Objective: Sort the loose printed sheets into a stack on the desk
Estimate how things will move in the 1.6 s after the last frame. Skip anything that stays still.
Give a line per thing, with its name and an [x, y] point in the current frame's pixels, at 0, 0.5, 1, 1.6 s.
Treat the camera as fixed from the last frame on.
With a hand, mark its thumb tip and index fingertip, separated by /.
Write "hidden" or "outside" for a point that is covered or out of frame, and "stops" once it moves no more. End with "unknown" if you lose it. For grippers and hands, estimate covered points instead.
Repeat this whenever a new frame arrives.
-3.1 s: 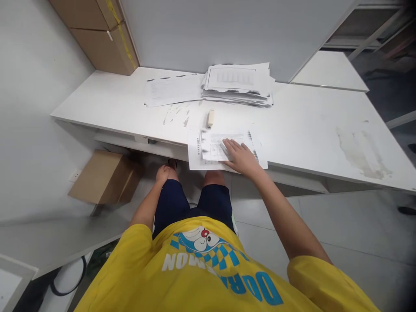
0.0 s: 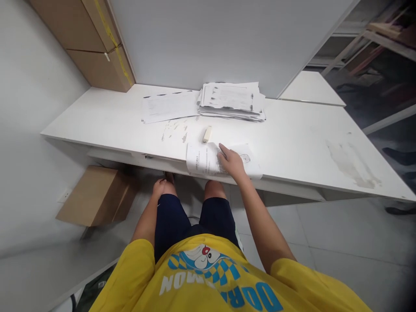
right hand: [221, 154]/[220, 145] [221, 145]/[223, 138] [205, 144]/[202, 133] [210, 146]/[203, 132]

